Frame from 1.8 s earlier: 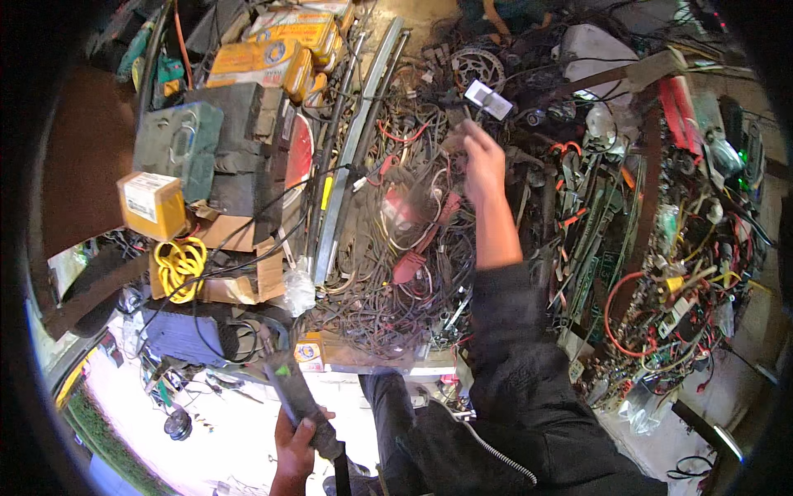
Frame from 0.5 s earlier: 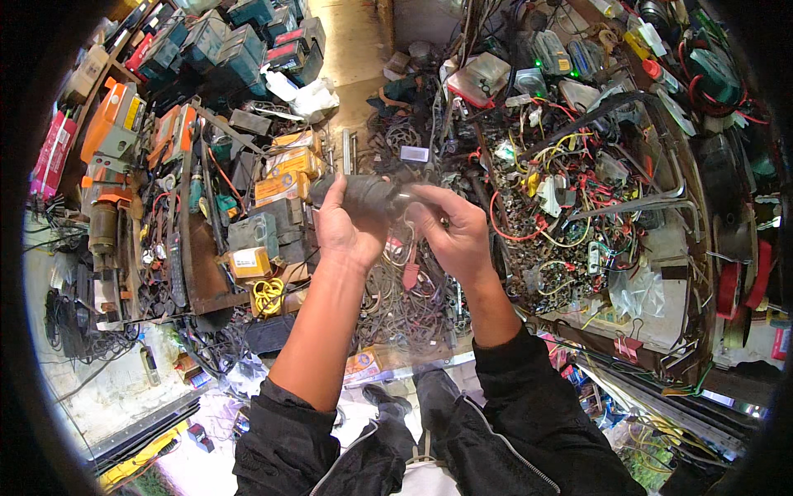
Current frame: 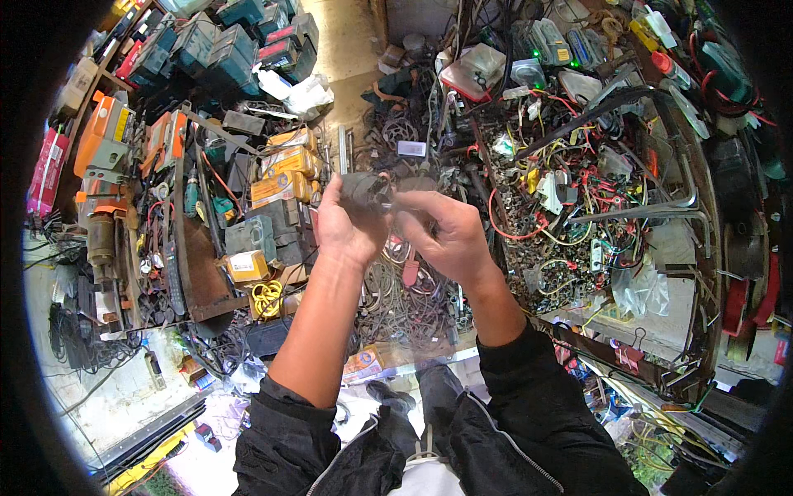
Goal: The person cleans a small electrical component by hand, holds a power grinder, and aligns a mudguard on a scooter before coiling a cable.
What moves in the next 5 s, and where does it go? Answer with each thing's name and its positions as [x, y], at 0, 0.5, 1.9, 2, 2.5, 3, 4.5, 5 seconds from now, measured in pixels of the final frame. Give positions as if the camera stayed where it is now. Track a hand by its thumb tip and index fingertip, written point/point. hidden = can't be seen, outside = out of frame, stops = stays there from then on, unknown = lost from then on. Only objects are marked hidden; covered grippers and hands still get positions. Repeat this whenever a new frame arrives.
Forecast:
black corded rotary tool: [362, 191] [348, 185] [502, 74] [515, 73] [519, 79] [524, 78] hidden hidden
green cordless angle grinder with yellow disc: hidden hidden hidden hidden hidden hidden [220, 169] [241, 170]
left hand: [333, 175]/[370, 170] [324, 169]/[349, 165] [318, 369]/[327, 369] [321, 376]/[330, 376] [217, 337]/[219, 328] [192, 286]/[173, 267] [197, 293]/[174, 277] unknown
right hand: [400, 219]/[400, 194] [398, 212]/[397, 193] [500, 89]/[500, 91] [509, 89]/[508, 90] [510, 96]/[525, 104] [512, 96]/[538, 94] [207, 190]/[227, 177] [227, 172]/[249, 159]

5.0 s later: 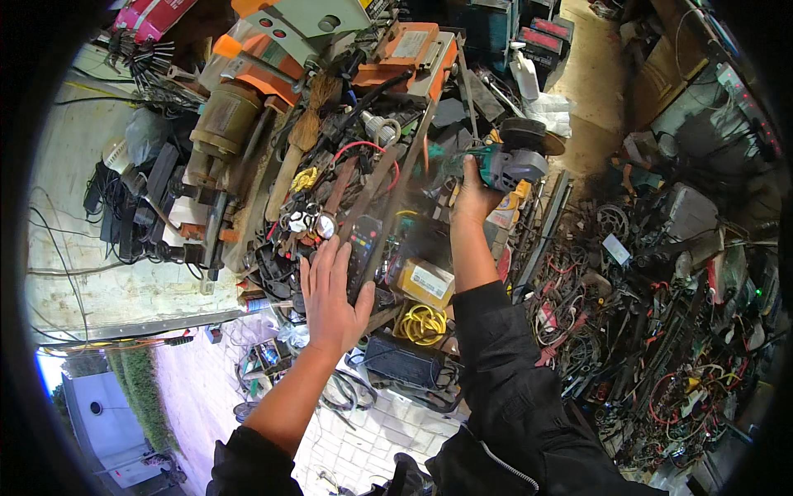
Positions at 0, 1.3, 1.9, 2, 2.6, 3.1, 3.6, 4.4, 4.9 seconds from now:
green cordless angle grinder with yellow disc: [486, 166] [292, 445] outside outside outside outside outside outside outside
right hand: [470, 157]/[498, 160] [285, 450]/[291, 448] outside outside outside outside outside outside outside

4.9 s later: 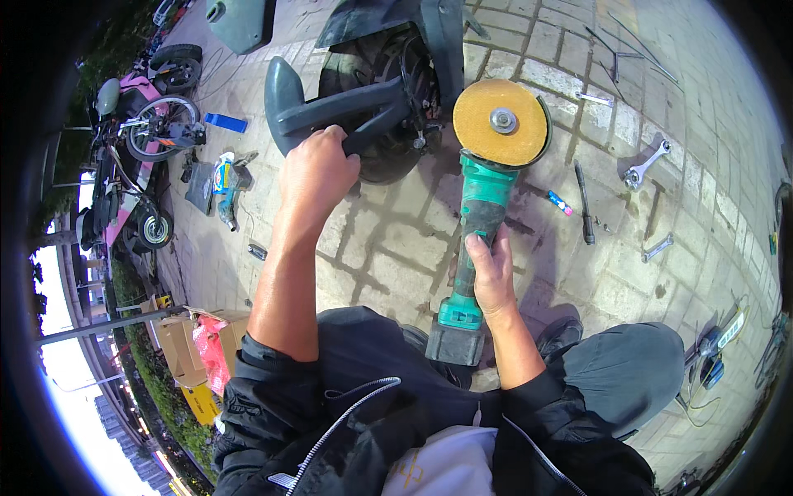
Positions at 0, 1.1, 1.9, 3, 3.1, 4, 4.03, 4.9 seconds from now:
green cordless angle grinder with yellow disc: [481, 217] [461, 214] [460, 204] [460, 187] stops
left hand: [349, 159]/[340, 140] [395, 208]/[343, 144] [421, 215]/[345, 113] [420, 190]/[335, 111] stops
right hand: [469, 236]/[475, 215] [437, 237]/[461, 210] [439, 219]/[467, 203] [445, 210]/[466, 190] stops

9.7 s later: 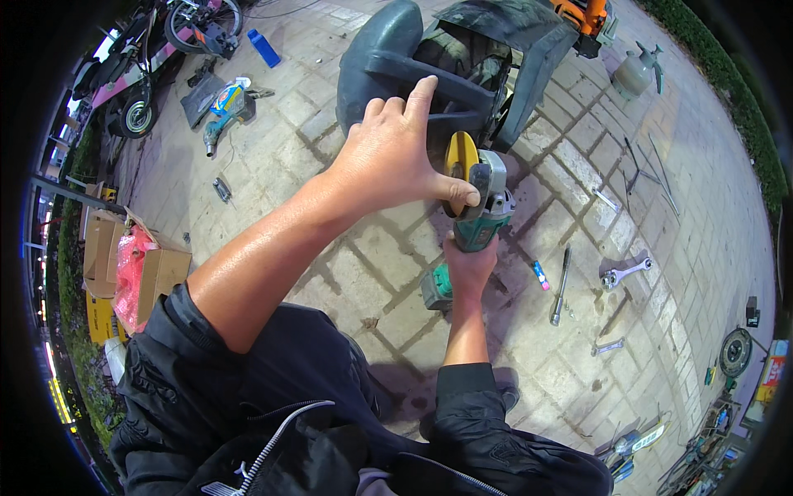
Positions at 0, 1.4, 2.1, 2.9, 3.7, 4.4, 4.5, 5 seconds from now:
left hand: [466, 202]/[424, 79] [461, 191]/[423, 79] [461, 189]/[424, 78] [462, 194]/[422, 81] [459, 186]/[422, 80] unknown

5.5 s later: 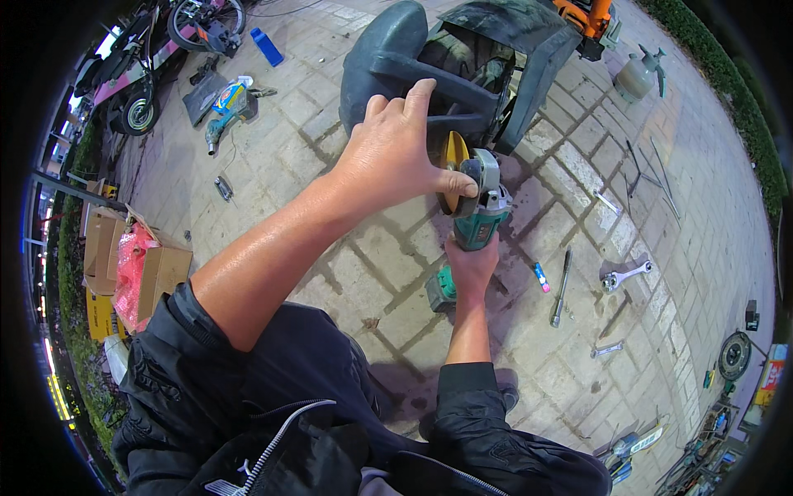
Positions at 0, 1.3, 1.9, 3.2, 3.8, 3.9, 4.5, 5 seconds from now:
green cordless angle grinder with yellow disc: [475, 222] [475, 221] [474, 224] [475, 222] [474, 222] [474, 222] [489, 242] [548, 283]
left hand: [463, 192]/[424, 82] [465, 188]/[422, 84] [466, 193]/[424, 85] [466, 191]/[425, 87] [466, 193]/[425, 87] [465, 195]/[426, 87] [461, 193]/[423, 86] [408, 145]/[424, 92]
right hand: [453, 237]/[477, 229] [454, 236]/[478, 230] [452, 239]/[478, 233] [452, 236]/[477, 229] [451, 237]/[477, 230] [452, 237]/[477, 229] [465, 250]/[493, 238] [557, 262]/[551, 269]

